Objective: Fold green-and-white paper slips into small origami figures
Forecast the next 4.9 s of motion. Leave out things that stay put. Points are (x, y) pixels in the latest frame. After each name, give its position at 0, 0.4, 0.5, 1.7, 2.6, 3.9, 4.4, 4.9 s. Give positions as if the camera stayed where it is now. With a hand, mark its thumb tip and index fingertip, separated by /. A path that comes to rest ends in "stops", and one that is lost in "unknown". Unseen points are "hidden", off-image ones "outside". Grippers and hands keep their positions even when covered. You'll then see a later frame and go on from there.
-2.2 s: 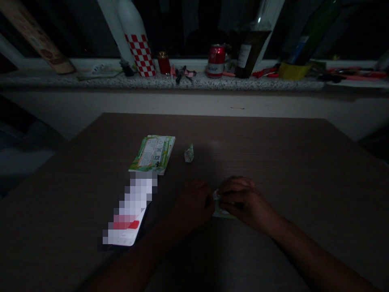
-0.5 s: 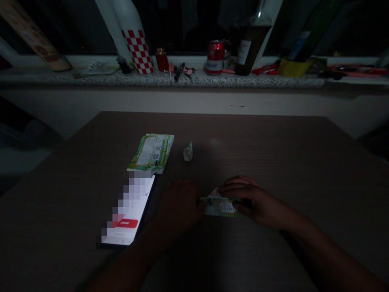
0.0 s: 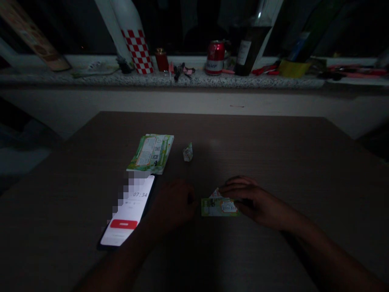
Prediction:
folded green-and-white paper slip: (219, 204) (220, 202) (221, 201) (217, 195) (219, 201) (222, 189) (228, 192) (228, 193)
left hand: (195, 200)/(194, 202) (214, 204)/(212, 193) (214, 202)/(212, 194) (218, 194)/(217, 197) (223, 200)/(220, 193) (216, 189)/(210, 180) (212, 186)/(209, 186) (216, 192)/(217, 195)
right hand: (237, 203)/(219, 196) (231, 204)/(217, 191) (229, 203)/(217, 190) (227, 192)/(225, 192) (229, 195)/(238, 216) (228, 190)/(224, 190) (227, 194)/(223, 196) (227, 195)/(223, 196)

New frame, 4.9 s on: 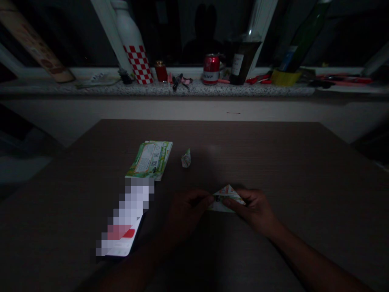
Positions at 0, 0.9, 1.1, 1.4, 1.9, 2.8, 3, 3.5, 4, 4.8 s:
folded green-and-white paper slip: (226, 200) (226, 200) (226, 201) (226, 204) (226, 206) (227, 202) (226, 201) (232, 211) (219, 204) (218, 202)
left hand: (213, 198)/(215, 201) (216, 197)/(211, 212) (215, 199)/(211, 214) (216, 203)/(208, 220) (218, 206)/(205, 223) (208, 201)/(207, 211) (205, 198)/(204, 209) (211, 201)/(207, 213) (209, 211)/(213, 193) (209, 215)/(210, 204)
right hand: (224, 201)/(220, 202) (224, 202)/(221, 206) (224, 203)/(221, 206) (225, 207)/(221, 209) (225, 210)/(221, 212) (228, 201)/(222, 204) (238, 187)/(228, 197) (237, 205)/(227, 191) (229, 193)/(223, 189) (228, 213)/(220, 205)

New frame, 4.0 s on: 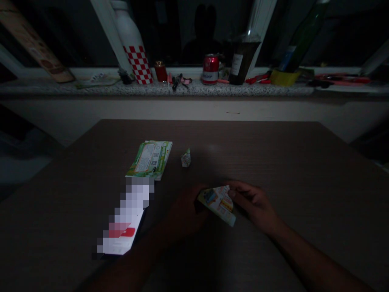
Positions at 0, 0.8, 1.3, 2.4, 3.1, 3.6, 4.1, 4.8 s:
folded green-and-white paper slip: (218, 203) (217, 201) (216, 199) (213, 197) (213, 197) (214, 196) (217, 184) (221, 185)
left hand: (209, 210)/(213, 192) (209, 214)/(210, 203) (207, 211)/(210, 209) (205, 207)/(210, 209) (206, 199)/(207, 200) (204, 200)/(207, 196) (205, 190)/(204, 184) (206, 195)/(209, 191)
right hand: (229, 192)/(222, 189) (228, 212)/(220, 204) (226, 212)/(216, 207) (223, 208)/(218, 212) (222, 199)/(218, 201) (225, 202)/(225, 198) (234, 191)/(234, 192) (238, 200)/(239, 196)

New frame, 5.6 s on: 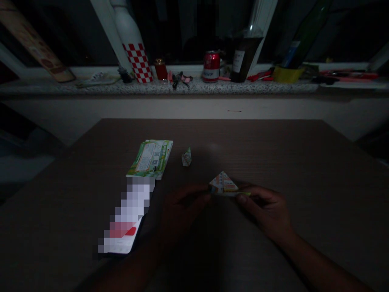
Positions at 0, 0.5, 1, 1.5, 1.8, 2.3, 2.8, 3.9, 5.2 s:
folded green-and-white paper slip: (224, 186) (222, 188) (221, 189) (222, 188) (222, 194) (219, 204) (217, 204) (222, 213) (221, 217)
left hand: (208, 197)/(208, 187) (210, 194)/(210, 199) (212, 195)/(211, 201) (211, 194)/(197, 203) (219, 203)/(208, 181) (224, 214)/(220, 197) (222, 207)/(216, 197) (221, 211)/(214, 212) (223, 208)/(222, 212)
right hand: (237, 197)/(235, 197) (233, 194)/(239, 204) (233, 192)/(236, 200) (234, 190)/(236, 197) (232, 195)/(238, 201) (227, 204)/(235, 206) (221, 208)/(229, 215) (223, 206)/(231, 217) (224, 210)/(236, 226)

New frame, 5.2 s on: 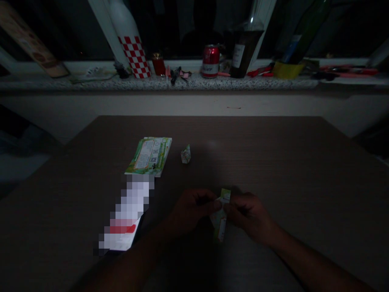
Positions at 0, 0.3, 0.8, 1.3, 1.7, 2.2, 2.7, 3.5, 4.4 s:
folded green-and-white paper slip: (221, 213) (219, 210) (219, 206) (216, 200) (214, 198) (229, 200) (226, 198) (220, 210) (219, 217)
left hand: (222, 205)/(222, 209) (222, 201)/(221, 203) (220, 197)/(218, 199) (216, 190)/(213, 194) (211, 189)/(202, 185) (218, 206)/(223, 201) (217, 204)/(219, 202) (220, 203)/(219, 214) (222, 207)/(219, 217)
right hand: (224, 207)/(236, 222) (222, 207)/(232, 222) (220, 209)/(232, 224) (217, 208)/(227, 225) (222, 203)/(228, 217) (234, 190)/(240, 208) (223, 204)/(221, 203) (226, 202)/(231, 220) (229, 203)/(237, 223)

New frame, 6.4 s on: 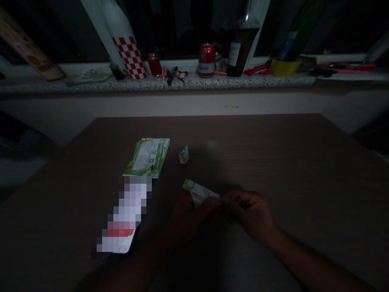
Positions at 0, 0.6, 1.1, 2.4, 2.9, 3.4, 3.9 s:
folded green-and-white paper slip: (201, 194) (205, 191) (206, 199) (205, 237) (206, 230) (204, 223) (206, 222)
left hand: (218, 198)/(216, 213) (211, 195)/(210, 215) (214, 203)/(209, 207) (219, 219)/(216, 228) (218, 210)/(217, 219) (217, 205)/(211, 214) (215, 213)/(217, 212)
right hand: (221, 198)/(222, 211) (223, 206)/(223, 210) (225, 208)/(221, 211) (220, 217)/(232, 233) (222, 210)/(228, 226) (226, 206)/(223, 205) (231, 218)/(225, 220)

